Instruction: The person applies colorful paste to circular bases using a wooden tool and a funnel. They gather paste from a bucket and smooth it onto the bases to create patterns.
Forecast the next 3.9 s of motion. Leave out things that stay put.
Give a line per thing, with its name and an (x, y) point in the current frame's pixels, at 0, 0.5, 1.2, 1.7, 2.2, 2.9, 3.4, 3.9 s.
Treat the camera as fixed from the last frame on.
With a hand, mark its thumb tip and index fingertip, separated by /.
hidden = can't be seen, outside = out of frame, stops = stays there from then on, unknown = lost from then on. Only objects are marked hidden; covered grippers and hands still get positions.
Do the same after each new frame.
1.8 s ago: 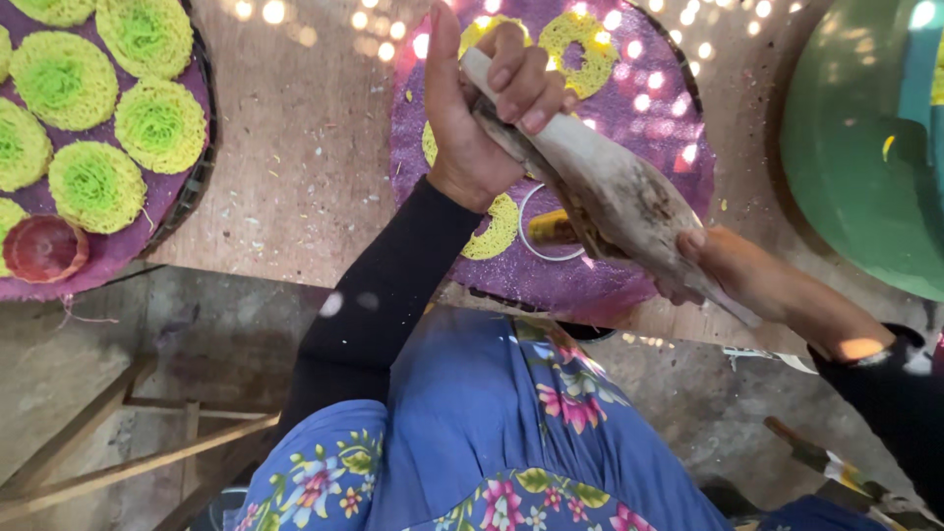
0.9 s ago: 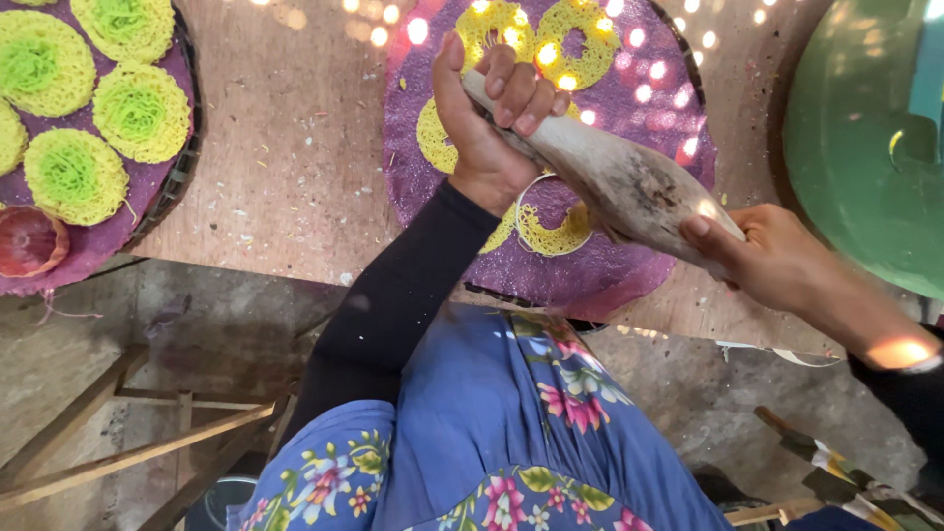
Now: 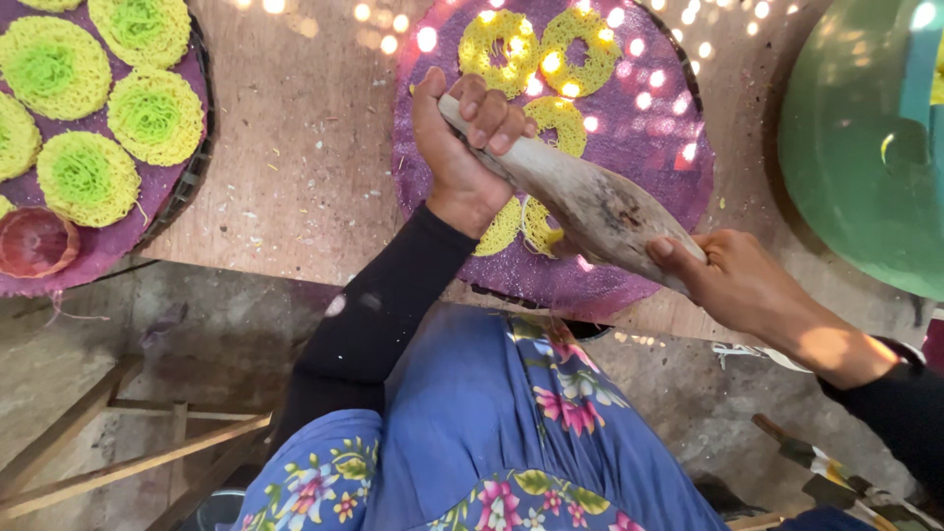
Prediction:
wooden press handle with white plunger: (597, 207) (630, 178) (542, 132) (533, 122) (527, 120) (500, 113) (456, 100) (316, 75)
wooden press handle with brass barrel: (569, 211) (579, 216) hidden hidden hidden (471, 175) (425, 155) (336, 158)
metal ring mold: (558, 221) (553, 216) (546, 209) (549, 206) (554, 205) (630, 177) (614, 255) (615, 246)
round purple tray with yellow dough rings: (553, 152) (553, 152) (553, 152) (553, 152) (553, 152) (553, 152) (553, 152) (563, 133)
left hand: (431, 63)/(464, 113) (625, 233)/(627, 181) (562, 185)/(548, 126) (561, 184)/(543, 121) (560, 180)/(542, 120) (547, 163)/(518, 102) (513, 145)/(477, 90) (394, 93)/(376, 72)
right hand: (658, 244)/(696, 290) (696, 255)/(684, 270) (554, 220)/(559, 200) (560, 226)/(560, 200) (559, 228)/(560, 183) (630, 223)/(670, 128) (600, 289)/(664, 207) (689, 63)/(713, 29)

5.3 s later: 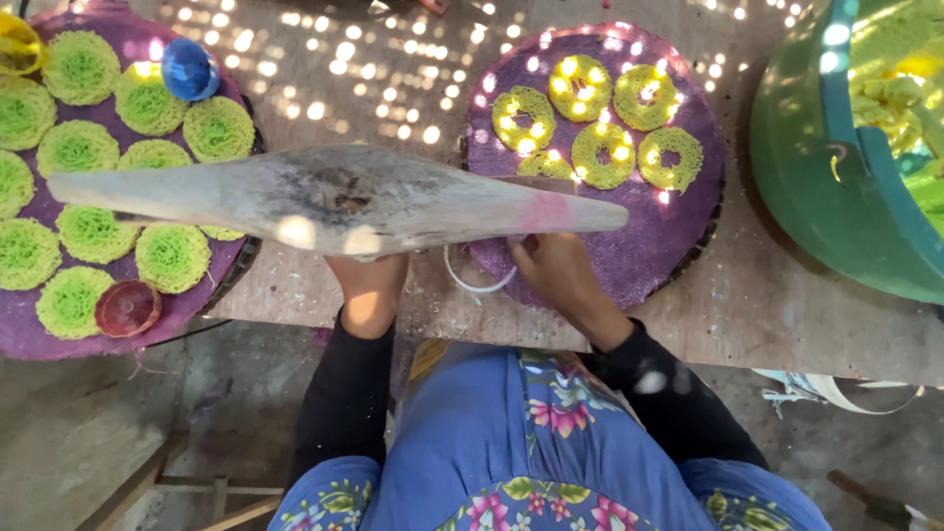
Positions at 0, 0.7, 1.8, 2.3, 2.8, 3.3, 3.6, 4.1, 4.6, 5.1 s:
wooden press handle with white plunger: (339, 196) (301, 219) (441, 209) (695, 248) (872, 333) outside (874, 221) (541, 40) (506, 28) (467, 46)
wooden press handle with brass barrel: (347, 248) hidden (442, 168) (615, 259) (569, 266) (569, 277) (580, 311) (453, 276) (467, 231) (442, 249)
metal ring mold: (481, 257) (566, 233) stops
wooden-handled paste knife: outside outside outside outside outside outside outside outside outside (911, 161)
left hand: (404, 204)/(377, 183) (360, 212)/(335, 191) (482, 207)/(473, 189) (628, 218)/(634, 194) (537, 285)/(550, 255) (597, 277)/(602, 249) (651, 212)/(634, 177) (480, 210)/(466, 185) (432, 161)/(452, 130) (372, 139)/(418, 137)
right hand: (508, 237)/(518, 227) (591, 216)/(605, 199) (582, 206)/(598, 110) outside (792, 280)/(830, 294) outside outside outside outside (852, 143)/(845, 149)

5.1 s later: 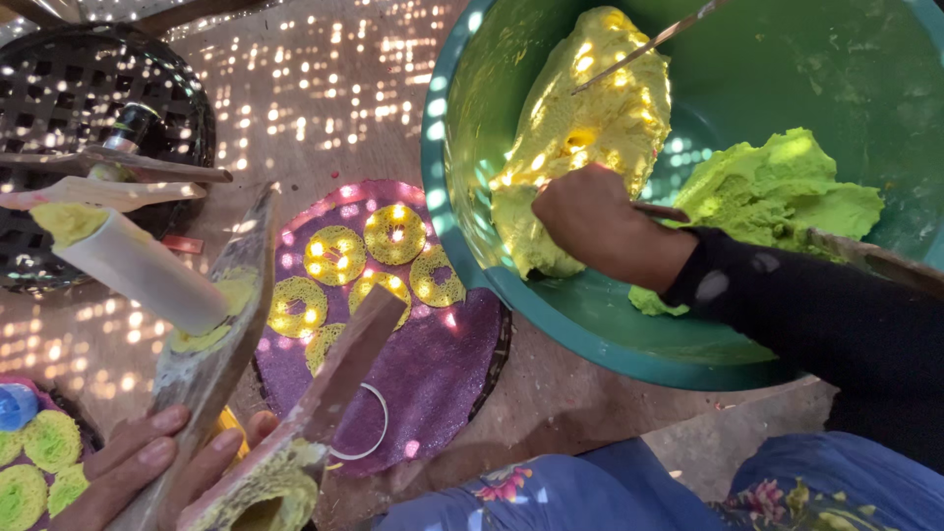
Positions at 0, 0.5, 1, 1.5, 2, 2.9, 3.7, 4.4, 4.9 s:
wooden press handle with white plunger: (214, 317) (202, 342) (288, 340) (201, 373) (197, 302) (396, 461) (400, 490) (436, 391) (389, 425)
wooden press handle with brass barrel: (265, 494) (280, 508) (392, 379) (293, 400) (274, 327) (212, 384) (391, 469) (406, 434) (374, 459)
wooden-handled paste knife: (619, 209) (717, 274) (474, 386) (471, 407) (523, 409) (672, 185) (672, 185) (672, 185) hidden
left hand: (146, 454)/(200, 415) (283, 434)/(228, 431) (374, 354)/(357, 358) (270, 368)/(229, 346) (238, 295)/(175, 294) (264, 358)/(280, 311) (420, 499)/(408, 459) (303, 528)/(298, 386) (168, 420)/(227, 432)
right hand: (572, 213)/(573, 217) (654, 268)/(631, 250) (522, 414)/(473, 377) (506, 437)/(488, 424) (560, 434)/(563, 406) (389, 447)/(392, 373) outside/(396, 430) (494, 459)/(476, 445) (482, 407)/(499, 422)

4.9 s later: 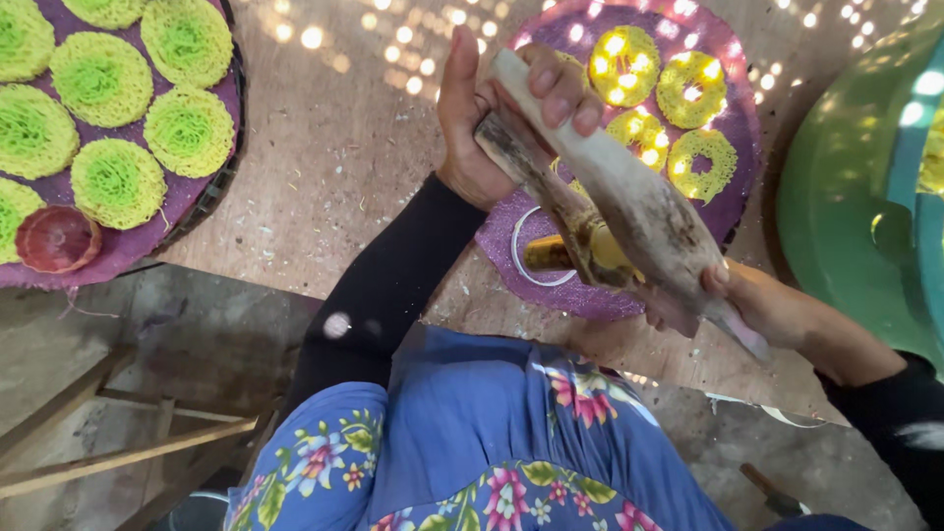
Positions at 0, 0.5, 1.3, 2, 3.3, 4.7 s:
wooden press handle with white plunger: (649, 221) (616, 223) (610, 204) (670, 216) (464, 140) (550, 232)
wooden press handle with brass barrel: (593, 243) (564, 245) (568, 229) (620, 243) (436, 195) (558, 165)
metal ring mold: (549, 246) (549, 246) (549, 246) (549, 246) (561, 232) (647, 192)
left hand: (448, 28)/(529, 98) (442, 48)/(492, 113) (461, 31)/(492, 92) (580, 168)/(620, 95) (528, 198)/(507, 149) (577, 200)/(574, 164)
right hand: (720, 267)/(651, 290) (686, 271)/(639, 304) (656, 264)/(662, 294) (708, 284)/(705, 324) (571, 248)/(573, 212) (821, 277)/(844, 200)

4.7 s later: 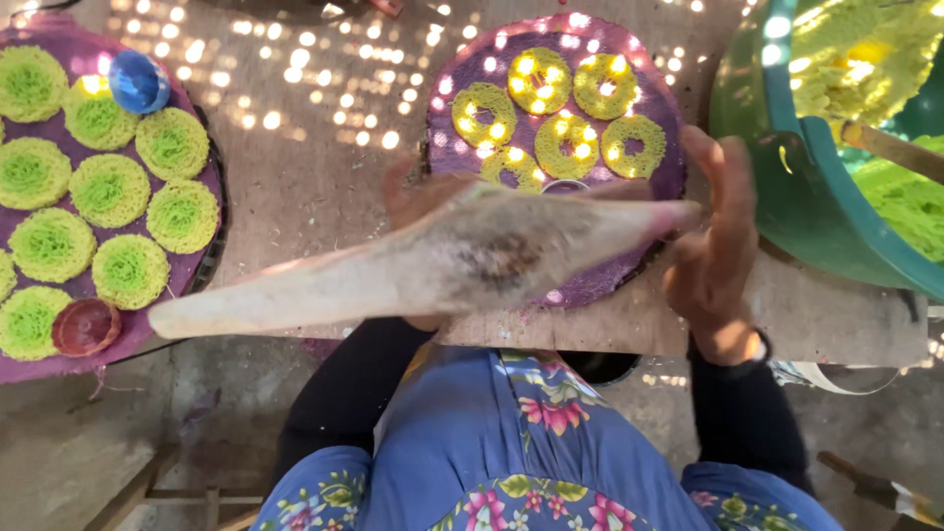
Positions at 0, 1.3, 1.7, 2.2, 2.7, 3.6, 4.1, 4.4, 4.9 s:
wooden press handle with white plunger: (479, 254) (673, 154) (583, 6) (600, 22) (570, 30) (655, 60) (547, 74) (469, 30) (508, 57)
wooden press handle with brass barrel: (472, 195) (493, 306) (484, 247) (596, 228) (573, 214) (709, 150) (640, 180) (563, 103) (598, 109)
wooden-handled paste knife: (882, 145) (882, 145) (904, 166) (925, 81) (892, 85) (865, 253) (730, 274) (746, 288) (669, 280)
left hand: (497, 221)/(485, 192) (599, 256)/(597, 197) (511, 159)/(512, 122) (604, 175)/(604, 152) (571, 161)/(573, 135) (737, 84)/(704, 48) (662, 153)/(611, 128) (557, 115)/(516, 101) (586, 101)/(576, 97)
right hand: (694, 242)/(703, 171) (902, 91)/(830, 83) (881, 133)/(917, 157) (905, 66)/(895, 74) (841, 95)/(837, 90) (921, 255)/(885, 258) (711, 256)/(708, 226) (796, 314)/(806, 280) (689, 303)/(697, 297)

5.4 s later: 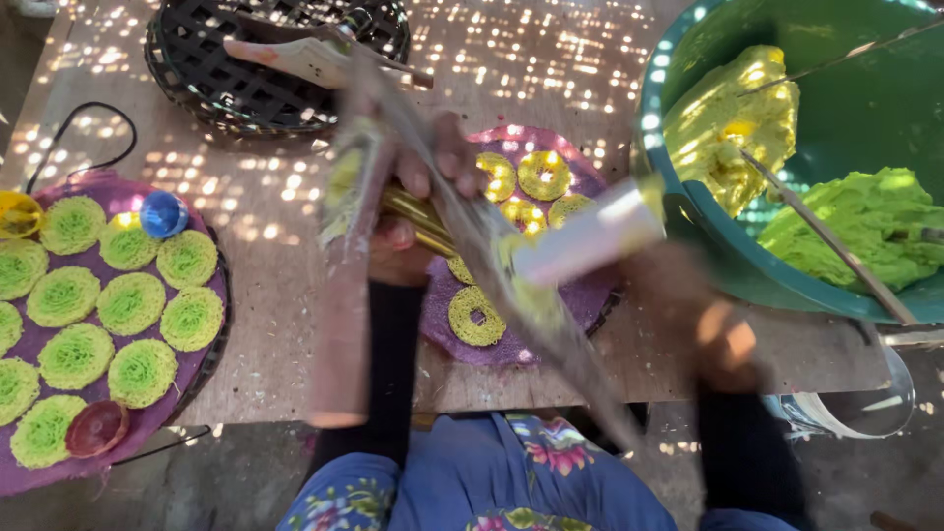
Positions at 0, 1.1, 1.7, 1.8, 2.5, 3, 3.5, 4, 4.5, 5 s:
wooden press handle with white plunger: (509, 273) (576, 338) (694, 249) (701, 260) (563, 266) (493, 258) (498, 296) (496, 300) (490, 288) (463, 300)
wooden press handle with brass barrel: (351, 184) (511, 362) (595, 263) (609, 253) (515, 291) (460, 302) (468, 324) (475, 331) (468, 315) (454, 331)
round purple tray with yellow dough rings: (516, 245) (516, 245) (516, 245) (516, 245) (468, 271) (395, 276) stops
left hand: (435, 182)/(441, 172) (538, 387)/(527, 357) (405, 264)/(371, 257) (402, 265)/(375, 268) (385, 186)/(369, 152) (264, 223)/(345, 176) (319, 229)/(364, 255) (341, 241)/(374, 265) (329, 228)/(361, 256) (316, 252)/(347, 268)
right hand: (641, 246)/(636, 227) (545, 400)/(574, 291) (645, 377)/(570, 328) (658, 367)/(586, 306) (591, 353)/(557, 347) (601, 286)/(578, 326) (586, 322)/(575, 331) (581, 325)/(593, 353) (568, 325)/(598, 330) (541, 332)/(584, 350)

